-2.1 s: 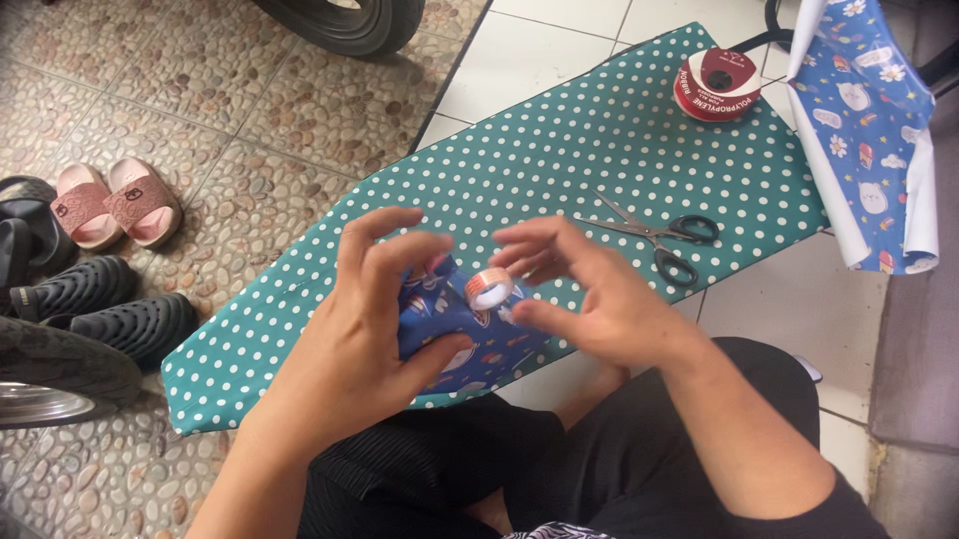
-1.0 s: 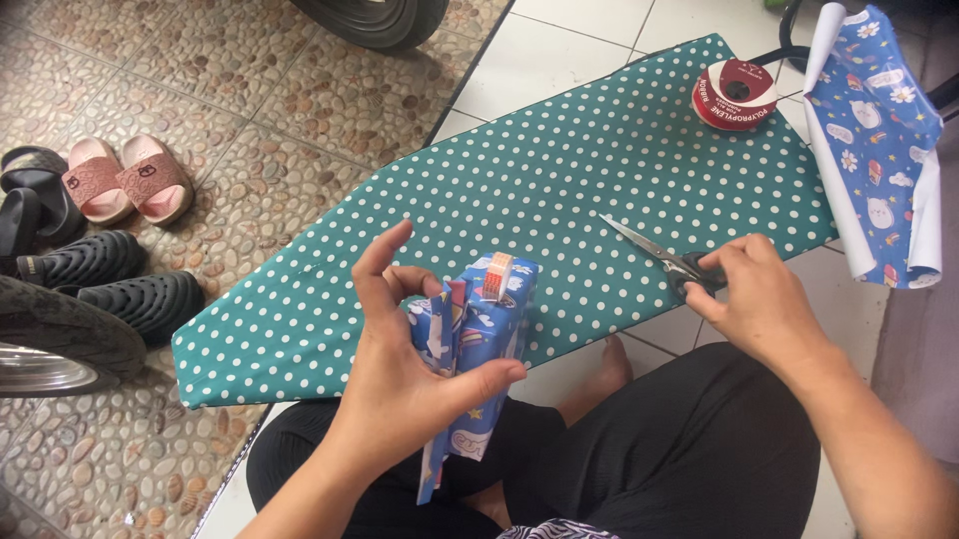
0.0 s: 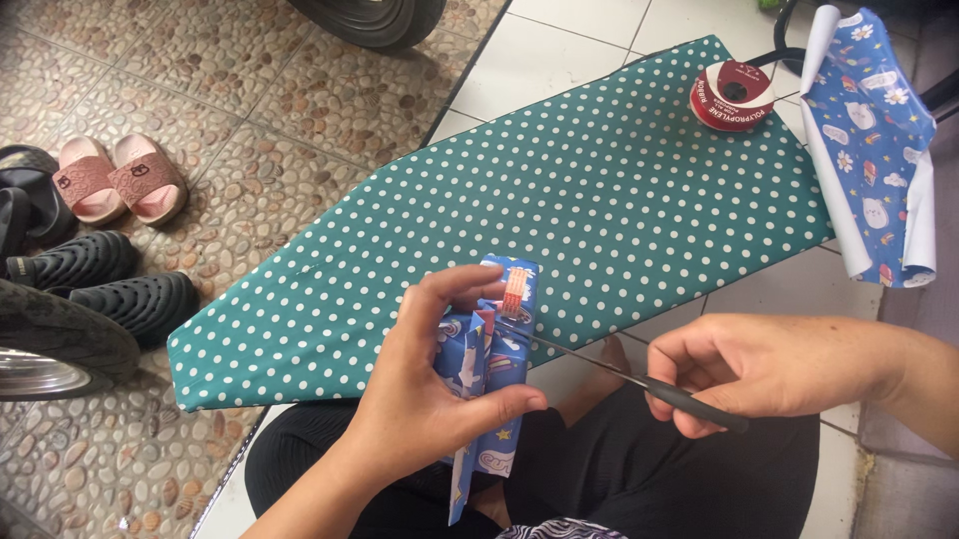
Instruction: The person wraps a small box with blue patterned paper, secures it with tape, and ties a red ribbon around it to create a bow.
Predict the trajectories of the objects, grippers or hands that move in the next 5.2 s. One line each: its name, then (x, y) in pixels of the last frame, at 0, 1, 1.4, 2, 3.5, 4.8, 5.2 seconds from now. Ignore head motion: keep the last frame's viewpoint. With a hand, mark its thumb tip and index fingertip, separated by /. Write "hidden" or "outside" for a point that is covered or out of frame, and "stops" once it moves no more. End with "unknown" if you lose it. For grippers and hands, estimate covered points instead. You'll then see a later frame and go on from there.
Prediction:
box wrapped in blue patterned paper: (491, 359) (496, 355) (497, 355) (499, 354) (496, 355) (472, 349) (471, 307)
black-handled scissors: (629, 377) (626, 378) (622, 380) (616, 386) (641, 196) stops
small roll of clear tape: (514, 289) (521, 282) (527, 284) (528, 283) (511, 258) (505, 270) (494, 248)
left hand: (543, 404)/(493, 272) (541, 405)/(518, 292) (542, 412)/(526, 295) (542, 414)/(529, 295) (541, 424)/(511, 271) (500, 421)/(441, 290) (451, 350)/(392, 237)
right hand: (679, 423)/(664, 417) (657, 419)/(682, 415) (646, 421)/(672, 417) (638, 427)/(667, 420) (635, 220)/(660, 182) (520, 273)/(503, 243) (504, 253)/(496, 228)

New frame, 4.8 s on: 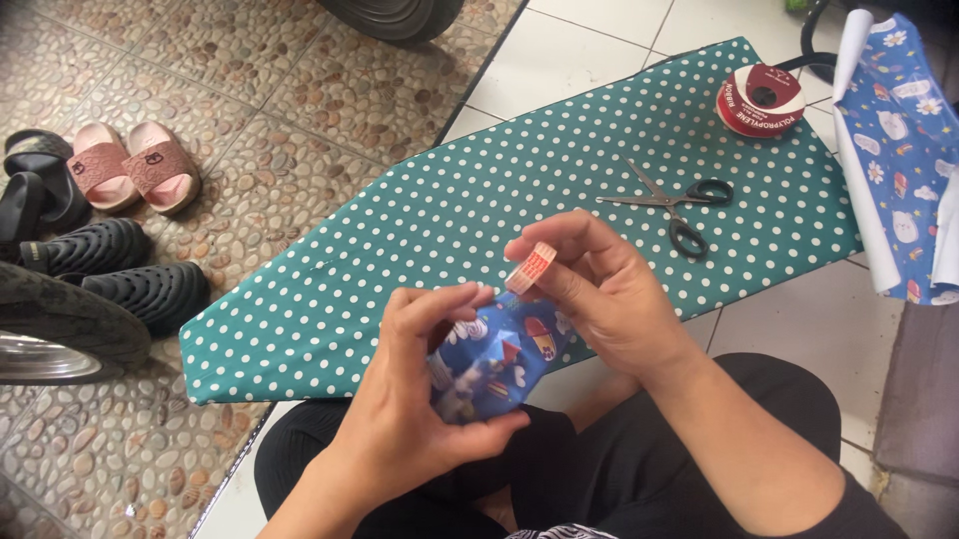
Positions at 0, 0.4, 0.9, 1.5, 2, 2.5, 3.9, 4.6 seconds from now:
box wrapped in blue patterned paper: (502, 347) (493, 304) (503, 295) (503, 295) (503, 295) (503, 295) (506, 306) (518, 303)
small roll of clear tape: (530, 268) (518, 245) (519, 238) (494, 246) (477, 256) (474, 257) (477, 275) (484, 271)
left hand: (521, 421)/(470, 286) (467, 347)/(413, 230) (459, 260)/(457, 243) (464, 257)/(463, 256) (454, 256)/(453, 262) (450, 262)/(445, 256) (445, 293)/(442, 272) (448, 299)/(450, 277)
right hand: (546, 272)/(529, 241) (528, 250)/(521, 225) (528, 240)/(523, 219) (511, 250)/(503, 230) (496, 258)/(479, 241) (491, 259)/(467, 243) (490, 281)/(472, 267) (494, 283)/(485, 259)

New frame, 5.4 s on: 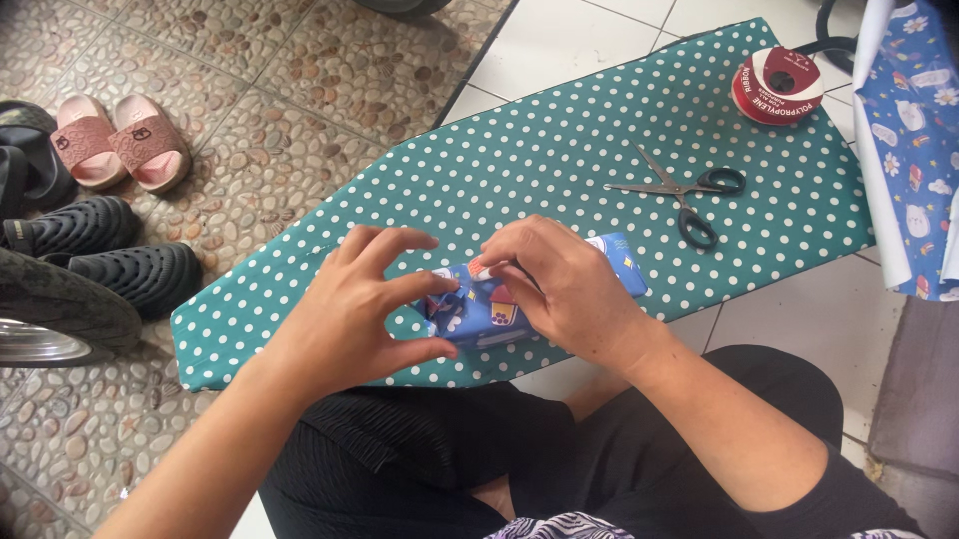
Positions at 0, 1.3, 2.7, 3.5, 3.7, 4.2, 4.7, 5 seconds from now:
box wrapped in blue patterned paper: (517, 299) (620, 329) (696, 311) (709, 303) (714, 302) (714, 303) (703, 281) (670, 262)
black-handled scissors: (677, 192) (677, 192) (692, 205) (726, 349) (717, 339) (717, 330) (732, 222) (724, 204)
small roll of clear tape: (484, 269) (606, 269) (683, 248) (714, 231) (716, 229) (722, 218) (683, 154) (658, 106)
left hand: (452, 356)/(454, 287) (563, 399)/(578, 270) (641, 425)/(693, 269) (665, 413)/(718, 244) (665, 413)/(721, 238) (675, 411)/(731, 236) (676, 373)/(691, 176) (694, 270)/(658, 97)
right hand: (492, 278)/(486, 257) (607, 261)/(626, 241) (707, 237)/(722, 211) (731, 398)/(729, 370) (712, 389)/(705, 361) (700, 378)/(705, 362) (729, 279)/(758, 229) (731, 251)/(759, 194)

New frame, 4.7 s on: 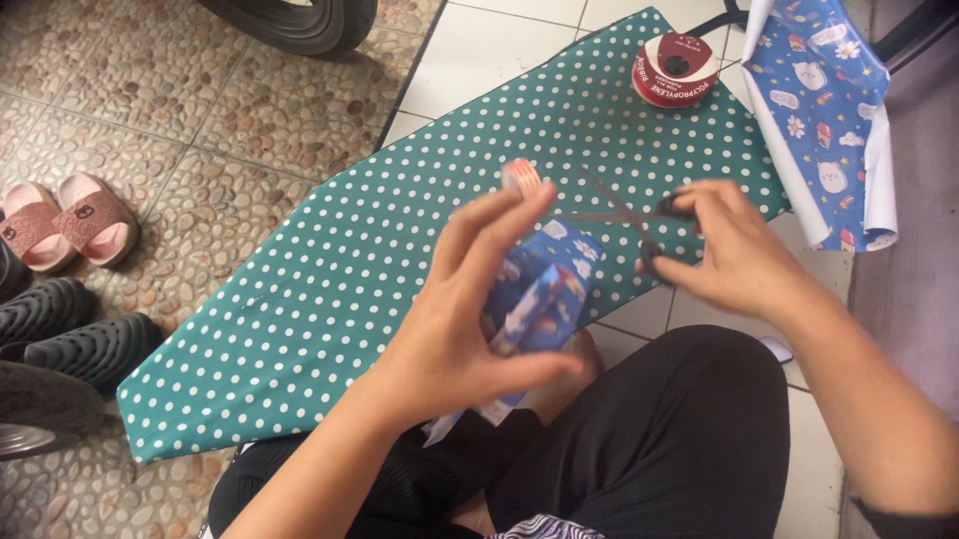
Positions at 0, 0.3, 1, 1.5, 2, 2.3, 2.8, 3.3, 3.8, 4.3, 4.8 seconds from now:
box wrapped in blue patterned paper: (536, 299) (518, 281) (482, 197) (484, 198) (476, 205) (454, 227) (454, 227) (454, 227) (421, 236) (450, 299) (482, 265)
black-handled scissors: (638, 219) (640, 199) (639, 232) stops
small roll of clear tape: (521, 177) (501, 134) (386, 119) (375, 131) (365, 137) (338, 130) (591, 253) (604, 209) (611, 219) stops
left hand: (574, 381)/(542, 193) (583, 277)/(519, 119) (487, 149)/(369, 89) (497, 166)/(367, 98) (497, 163)/(366, 109) (453, 143)/(320, 77) (585, 344)/(596, 239) (558, 273)/(383, 211) (499, 250)/(409, 206) (413, 242)/(389, 199) (488, 268)/(436, 221)
right hand: (660, 270)/(680, 217) (666, 241)/(685, 181) (501, 260)/(516, 129) (499, 266)/(504, 207) (522, 212)/(524, 180) (599, 172)/(625, 129) (553, 268)/(575, 167) (587, 229)/(590, 178) (511, 259)/(490, 209) (507, 291)/(507, 233) (542, 248)/(536, 216)

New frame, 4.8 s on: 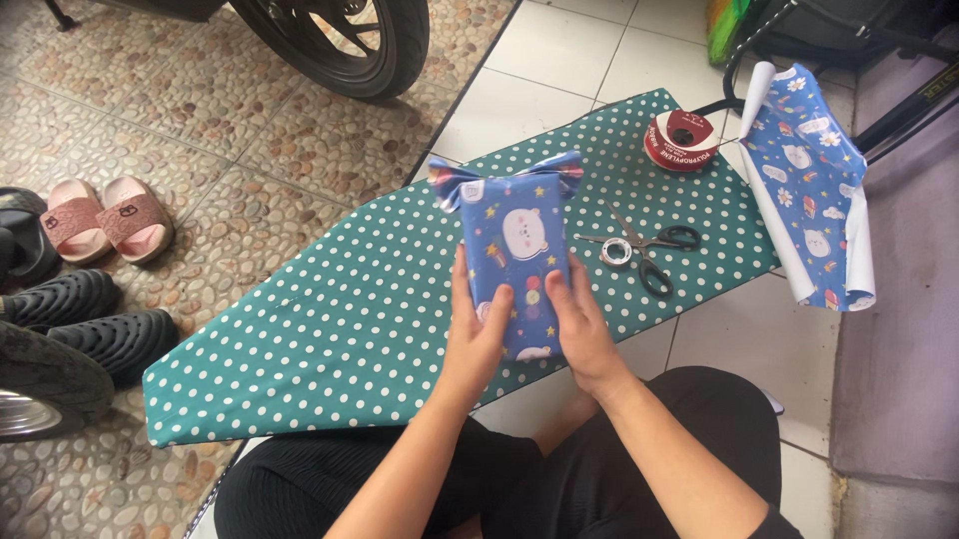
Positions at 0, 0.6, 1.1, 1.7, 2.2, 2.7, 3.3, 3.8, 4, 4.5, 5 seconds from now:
box wrapped in blue patterned paper: (517, 266) (531, 277) (532, 291) (522, 290) (518, 270) (497, 264) (488, 279) (482, 284) (480, 289) (479, 287) (485, 280)
left hand: (504, 287)/(460, 243) (515, 310)/(477, 255) (514, 338)/(485, 266) (506, 342)/(472, 273) (510, 339)/(484, 261) (494, 304)/(447, 237) (428, 238)/(434, 228) (401, 236)/(410, 208) (397, 238)/(393, 193) (423, 235)/(397, 176) (484, 270)/(439, 218)
right hand: (554, 273)/(548, 249) (573, 296)/(572, 253) (564, 225)/(539, 194) (534, 235)/(505, 208) (511, 182)/(498, 168) (492, 185)/(478, 162) (481, 276)/(483, 202) (466, 304)/(471, 235) (466, 306)/(471, 236) (548, 240)/(538, 205) (551, 196)/(536, 184)

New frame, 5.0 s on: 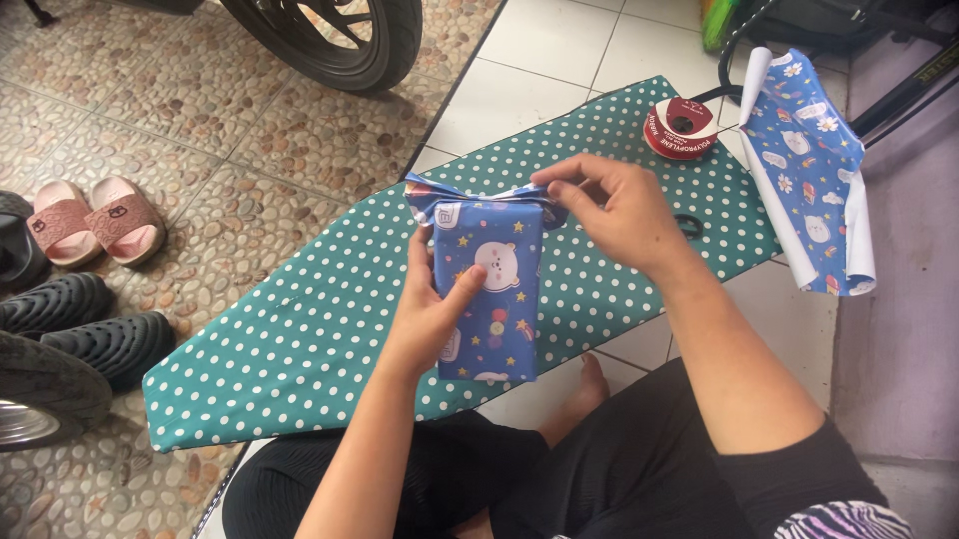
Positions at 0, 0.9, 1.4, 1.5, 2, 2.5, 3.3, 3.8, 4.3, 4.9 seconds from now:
box wrapped in blue patterned paper: (489, 284) (510, 289) (520, 268) (524, 266) (532, 271) (518, 278) stops
red ribbon spool: (680, 129) (680, 129) (680, 129) (680, 129) (680, 129) (670, 122) (532, 270) (504, 351) (592, 306) (630, 252)
left hand: (483, 268)/(435, 215) (483, 262)/(453, 235) (487, 253)/(454, 228) (496, 267)/(458, 236) (502, 287)/(464, 247) (530, 306)/(477, 247) (529, 300)/(516, 265) (495, 344)/(478, 286) (488, 324)/(490, 321) (469, 268)/(472, 274)
right hand: (551, 190)/(535, 179) (577, 183)/(577, 164) (537, 252)/(540, 225) (542, 249)/(540, 225) (553, 253)/(559, 223) (653, 160)/(676, 110) (532, 314)/(544, 264) (530, 378)/(524, 338) (578, 323)/(604, 264) (609, 269)/(622, 224)

